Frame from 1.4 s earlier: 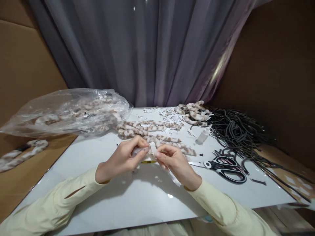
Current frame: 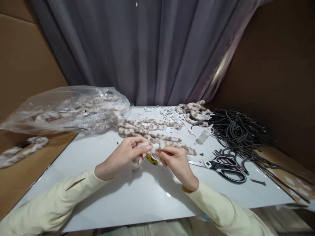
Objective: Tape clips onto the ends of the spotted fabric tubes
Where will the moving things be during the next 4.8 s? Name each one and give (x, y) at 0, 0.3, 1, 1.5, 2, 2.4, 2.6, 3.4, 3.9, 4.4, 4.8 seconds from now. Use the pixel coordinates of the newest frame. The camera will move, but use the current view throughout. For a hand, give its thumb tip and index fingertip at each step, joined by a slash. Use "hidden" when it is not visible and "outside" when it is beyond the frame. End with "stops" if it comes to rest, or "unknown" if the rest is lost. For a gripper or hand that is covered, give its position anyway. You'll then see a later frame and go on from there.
tape roll with yellow core: (153, 159) (153, 160) (154, 192) (156, 166) (156, 141) (156, 146) (156, 154) (158, 162) (153, 168) (152, 162) (150, 160)
spotted fabric tube: (143, 154) (139, 154) (137, 174) (139, 166) (148, 159) (149, 162) (146, 163) (142, 150) (150, 147) (147, 158) (144, 167)
left hand: (154, 147)/(152, 150) (151, 143)/(142, 151) (154, 156)/(145, 162) (154, 157)/(151, 163) (155, 155)/(152, 158) (153, 158)/(147, 158) (153, 157)/(148, 156) (146, 146)/(149, 146) (148, 156)/(154, 161) (147, 153)/(148, 159) (153, 148)/(146, 150)
right hand: (156, 149)/(157, 159) (158, 151)/(156, 155) (159, 179)/(156, 166) (150, 157)/(147, 161) (164, 138)/(154, 130) (161, 147)/(154, 136) (159, 155)/(151, 148) (152, 160)/(150, 133) (156, 153)/(152, 152) (156, 150)/(154, 153) (156, 148)/(153, 149)

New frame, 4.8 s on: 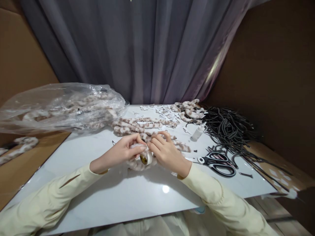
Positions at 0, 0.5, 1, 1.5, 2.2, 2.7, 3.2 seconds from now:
tape roll with yellow core: (146, 157) (147, 162) (151, 166) (151, 163) (142, 158) (139, 157) (139, 157)
large black-and-white scissors: (212, 163) (212, 163) (212, 163) (212, 163) (222, 157) (175, 159) (174, 155)
spotted fabric tube: (139, 165) (138, 155) (141, 156) (139, 164) (131, 154) (127, 160) (126, 160)
left hand: (148, 146)/(142, 148) (151, 149)/(144, 153) (151, 152)/(144, 156) (151, 150)/(145, 155) (148, 145)/(141, 148) stops
right hand: (151, 146)/(149, 147) (150, 151)/(151, 154) (155, 153)/(152, 156) (219, 156)/(210, 154) (236, 165)/(229, 158) (184, 172)/(190, 167) (184, 165)/(190, 163)

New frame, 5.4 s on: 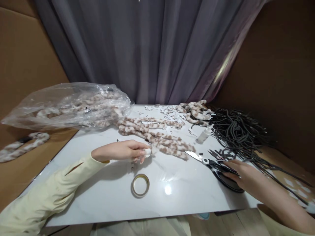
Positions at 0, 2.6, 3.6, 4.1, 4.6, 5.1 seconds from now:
spotted fabric tube: (144, 155) (187, 107) (189, 108) (189, 108) hidden hidden
left hand: (150, 153)/(149, 158) (123, 170)/(131, 149) (124, 162)/(133, 152) (132, 153)/(141, 139) unknown
right hand: (221, 165)/(218, 164) (179, 115)/(180, 114) (198, 134)/(203, 139) unknown

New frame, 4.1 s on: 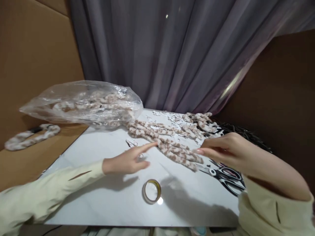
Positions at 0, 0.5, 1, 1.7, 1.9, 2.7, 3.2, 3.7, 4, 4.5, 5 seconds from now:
spotted fabric tube: hidden hidden (157, 138) (161, 136) (160, 136) (156, 157) (132, 142) (116, 154) (121, 151) (127, 152) (127, 152)
thin white clip: hidden hidden hidden hidden hidden hidden hidden (141, 149) (151, 155) (147, 165) (146, 167)

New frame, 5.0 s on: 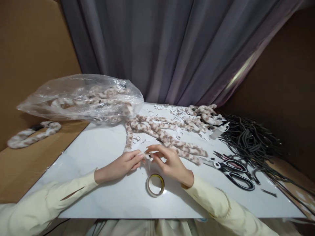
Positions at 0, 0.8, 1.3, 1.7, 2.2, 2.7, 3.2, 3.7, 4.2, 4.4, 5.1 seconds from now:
spotted fabric tube: (129, 147) (127, 148) (127, 148) (127, 147) (131, 155) (130, 148) (130, 156) (130, 157) (130, 160) (130, 161) (126, 151)
thin white clip: (149, 162) (145, 155) (146, 156) (147, 156) (144, 145) (141, 147) hidden hidden hidden hidden hidden
left hand: (144, 154)/(137, 165) (145, 159)/(145, 164) (144, 159)/(146, 163) (147, 159)/(147, 153) (143, 147)/(140, 150) (141, 149)/(139, 158) (139, 145)/(139, 155) (140, 150)/(136, 158) (141, 151)/(140, 163) (143, 152)/(142, 162) (145, 170)/(134, 176)
right hand: (152, 155)/(147, 151) (149, 157)/(147, 149) (147, 157)/(148, 148) (150, 156)/(147, 151) (150, 143)/(143, 135) (146, 149)/(139, 141) (141, 152)/(136, 139) (142, 149)/(140, 144) (139, 158)/(142, 151) (139, 158)/(142, 151) (145, 171)/(142, 162)

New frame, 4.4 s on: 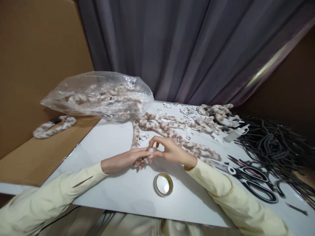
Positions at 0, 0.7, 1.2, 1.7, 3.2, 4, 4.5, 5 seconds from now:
large black-and-white scissors: (245, 178) (245, 178) (245, 178) (245, 178) (245, 178) (245, 178) (245, 180) outside
spotted fabric tube: (139, 159) (135, 149) (135, 149) (141, 156) (214, 171) (205, 174) (203, 174) (204, 163)
thin white clip: hidden hidden hidden (159, 153) hidden hidden (195, 180) (192, 173)
left hand: (153, 151)/(151, 161) (154, 169)/(143, 174) (152, 171)/(142, 172) (148, 169)/(153, 160) (219, 174)/(216, 174) (212, 172)/(208, 177) (211, 168)/(200, 173) (210, 158)/(203, 165)
right hand: (148, 156)/(151, 150) (155, 171)/(151, 160) (153, 167)/(150, 163) (155, 159)/(153, 160) (219, 173)/(217, 180) (243, 175)/(238, 179) (261, 193)/(249, 178) outside/(305, 228)

